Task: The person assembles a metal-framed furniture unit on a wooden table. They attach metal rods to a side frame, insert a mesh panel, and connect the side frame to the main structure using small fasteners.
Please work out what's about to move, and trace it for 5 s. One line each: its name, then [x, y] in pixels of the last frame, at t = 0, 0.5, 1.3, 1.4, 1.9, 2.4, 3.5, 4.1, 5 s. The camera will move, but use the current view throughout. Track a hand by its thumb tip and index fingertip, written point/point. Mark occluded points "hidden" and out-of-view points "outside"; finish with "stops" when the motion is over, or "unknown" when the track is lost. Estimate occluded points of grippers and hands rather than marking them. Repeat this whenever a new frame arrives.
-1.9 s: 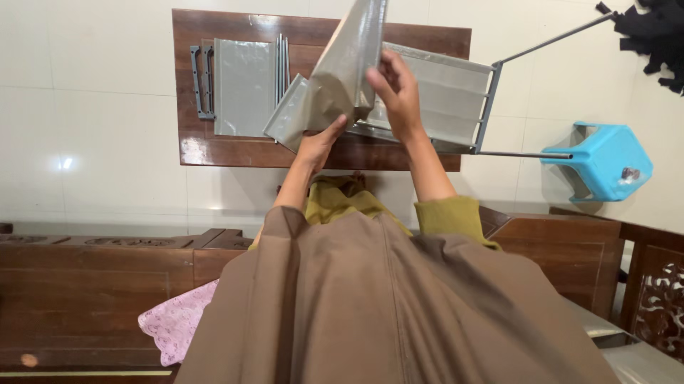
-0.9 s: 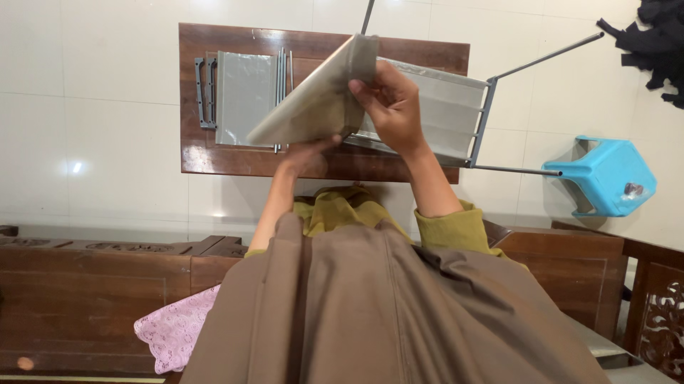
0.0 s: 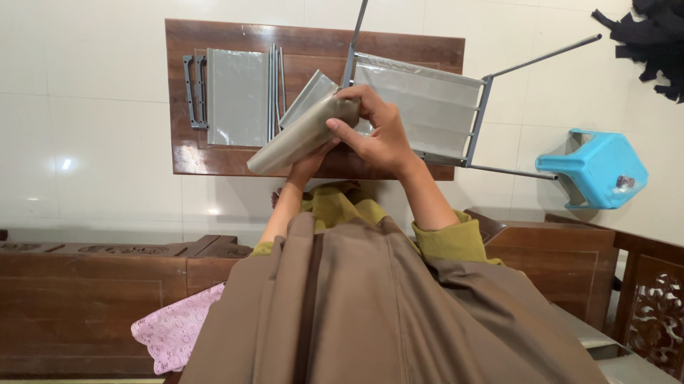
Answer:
grey-brown fabric cover: [306, 128] [308, 136] [325, 129] [334, 123] [322, 70] [322, 63] [330, 68] [322, 62] [374, 21]
metal-framed shelf rack: [417, 109] [417, 109] [417, 109] [417, 109] [422, 93] [409, 96] [404, 108] [394, 89] [411, 93]
left hand: [337, 139]/[329, 119] [330, 190]/[325, 191] [347, 114]/[336, 86] [338, 111]/[327, 91] [289, 48]/[284, 45] [295, 53]/[293, 52] [309, 41]/[308, 36] [311, 40]/[308, 36] [335, 12]/[335, 6]
right hand: [333, 124]/[337, 102] [329, 142]/[339, 124] [343, 136]/[356, 112] [349, 141]/[352, 127] [344, 144]/[340, 132] [358, 107]/[354, 98] [378, 143]/[372, 160] [344, 42]/[333, 26] [449, 46]/[445, 42]

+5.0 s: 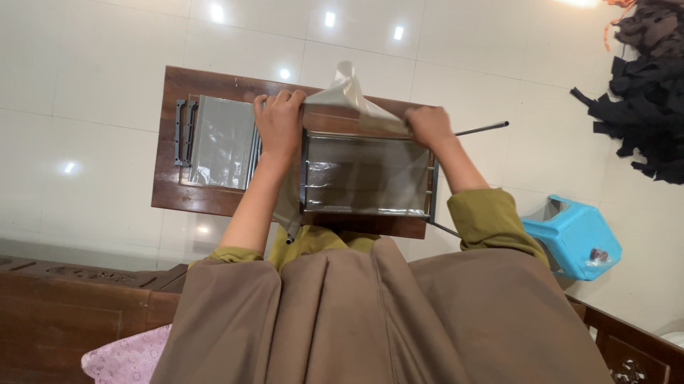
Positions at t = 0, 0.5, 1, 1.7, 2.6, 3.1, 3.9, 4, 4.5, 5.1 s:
grey-brown fabric cover: [342, 105] [340, 99] [372, 110] [368, 110] [438, 125] [450, 103] [471, 95] [479, 95] [485, 111] [443, 110]
metal-framed shelf rack: [367, 175] [380, 177] [397, 174] [371, 173] [414, 165] [414, 165] [435, 165] [437, 165] [441, 168] [446, 173]
left hand: [301, 100]/[302, 96] [424, 139]/[418, 135] [512, 140]/[489, 121] [484, 147]/[481, 148] [535, 150]/[527, 154] [497, 197]/[496, 187] [560, 179]/[545, 180] [567, 181]/[551, 185] [565, 189]/[552, 194] [520, 236]/[521, 211]
right hand: [414, 128]/[410, 124] [456, 83]/[456, 75] [458, 90]/[473, 83] [448, 102]/[465, 101] [547, 194]/[587, 172] [564, 188]/[588, 180] [510, 217]/[508, 217] [512, 216]/[510, 217] [510, 216]/[534, 209] [532, 207]/[533, 213]

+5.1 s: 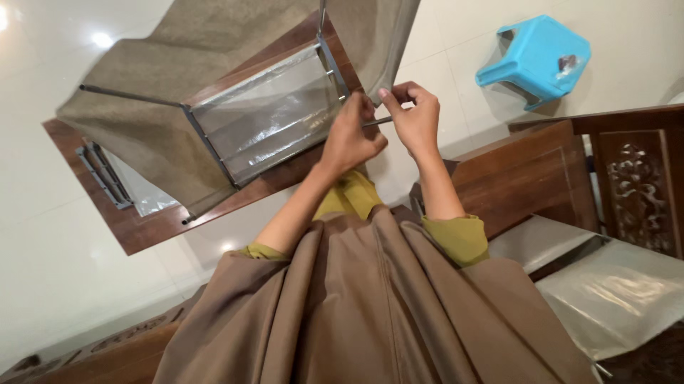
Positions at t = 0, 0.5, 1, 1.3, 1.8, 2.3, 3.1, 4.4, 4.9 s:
grey-brown fabric cover: [224, 45] [211, 70] [219, 79] [220, 83] [216, 86] [213, 88] [228, 87] [236, 71] [168, 157]
metal-framed shelf rack: [269, 112] [270, 127] [272, 133] [270, 133] [269, 130] [268, 128] [273, 124] [277, 115] [274, 122]
left hand: [382, 131]/[367, 106] [394, 128]/[387, 120] [390, 119]/[382, 117] [390, 119]/[381, 116] [383, 119]/[377, 114] [368, 124]/[369, 114] [331, 158]/[328, 155] [229, 195]/[224, 195] [217, 220]/[216, 215]
right hand: [383, 93]/[391, 98] [390, 93]/[399, 102] [399, 92]/[409, 101] [398, 96]/[408, 103] [384, 112]/[395, 109] [378, 124]/[382, 123] [366, 136]/[372, 138] [363, 134]/[373, 133] [234, 199]/[233, 202]

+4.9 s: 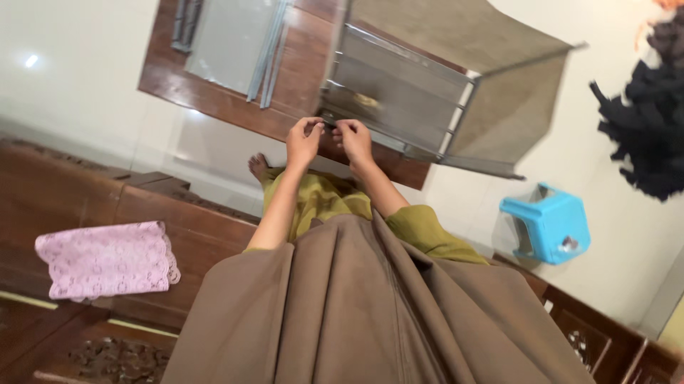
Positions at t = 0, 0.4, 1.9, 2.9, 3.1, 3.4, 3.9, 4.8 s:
dark grey plastic side bar with holes: [180, 21] [180, 21] [205, 27] [189, 0] outside outside outside outside
silver metal rod: hidden hidden [279, 39] [198, 4] [169, 12] [154, 7] [152, 16] [170, 24]
left hand: [319, 125]/[319, 121] [234, 112]/[237, 108] [193, 53]/[182, 44] [159, 27]/[162, 25] outside/[138, 1] outside outside outside/[117, 6]
right hand: [341, 123]/[337, 124] [251, 110]/[247, 112] [264, 65]/[269, 68] [209, 32]/[212, 29] [174, 18]/[177, 11] [153, 10]/[158, 7] [150, 16]/[153, 12] [123, 26]/[114, 13]

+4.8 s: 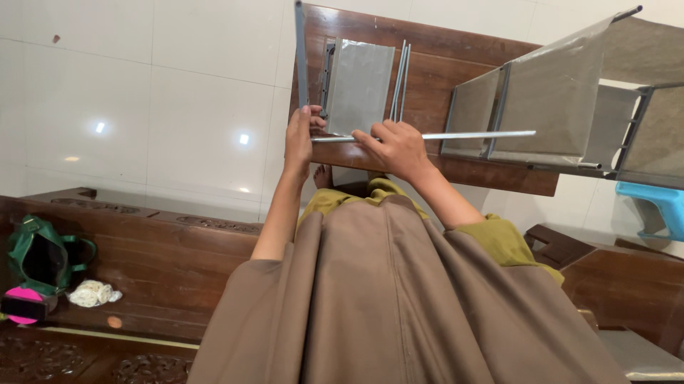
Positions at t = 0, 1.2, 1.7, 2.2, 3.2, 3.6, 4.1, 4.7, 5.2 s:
dark grey plastic side bar with holes: [301, 66] [320, 58] [334, 60] [345, 62] [331, 54] [330, 56] [328, 37] [301, 40] [318, 61]
silver metal rod: [423, 137] [422, 143] [425, 149] [428, 161] [409, 119] [405, 113] [413, 113] [403, 115] [414, 151]
silver metal rod: hidden hidden hidden [400, 86] [400, 86] [402, 82] [398, 96] [408, 145] [419, 119]
left hand: [302, 109]/[318, 113] [312, 101]/[331, 106] [323, 104]/[340, 109] [334, 107]/[347, 112] [328, 86]/[339, 96] [329, 82]/[340, 91] [324, 75]/[338, 86] [299, 76]/[312, 69] [310, 100]/[328, 99]
right hand: [361, 144]/[357, 134] [342, 146]/[349, 140] [346, 146]/[350, 139] [348, 145]/[351, 157] [395, 135]/[399, 130] [396, 130]/[401, 128] [408, 119]/[409, 115] [405, 149]/[399, 147] [402, 123]/[400, 116]

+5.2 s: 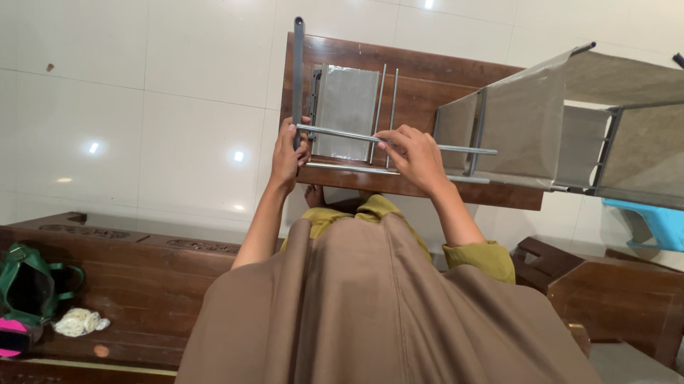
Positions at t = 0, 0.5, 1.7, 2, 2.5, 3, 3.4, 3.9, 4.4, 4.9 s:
dark grey plastic side bar with holes: [297, 87] [301, 96] [294, 105] [298, 107] [296, 113] [305, 109] [324, 103] [317, 106] [309, 110] [306, 101]
silver metal rod: [393, 172] [397, 181] [400, 183] [395, 198] [405, 189] [404, 193] [411, 196] [421, 189] [422, 182] [412, 157]
silver metal rod: [395, 141] [393, 148] [403, 151] [400, 157] [413, 147] [411, 156] [428, 158] [423, 151] [418, 145] [404, 124]
left hand: [290, 124]/[308, 123] [294, 133]/[312, 132] [294, 138]/[311, 143] [293, 141]/[310, 148] [295, 141]/[312, 148] [302, 139]/[319, 149] [315, 136]/[334, 144] [313, 136]/[331, 145] [307, 141]/[326, 146] [304, 125]/[321, 132]
right hand: [379, 145]/[377, 138] [381, 154]/[379, 148] [374, 153]/[379, 147] [374, 159]/[373, 157] [356, 151]/[377, 146] [359, 153]/[374, 154] [353, 153]/[379, 161] [342, 152]/[364, 150] [342, 145]/[350, 135] [378, 173]/[381, 169]

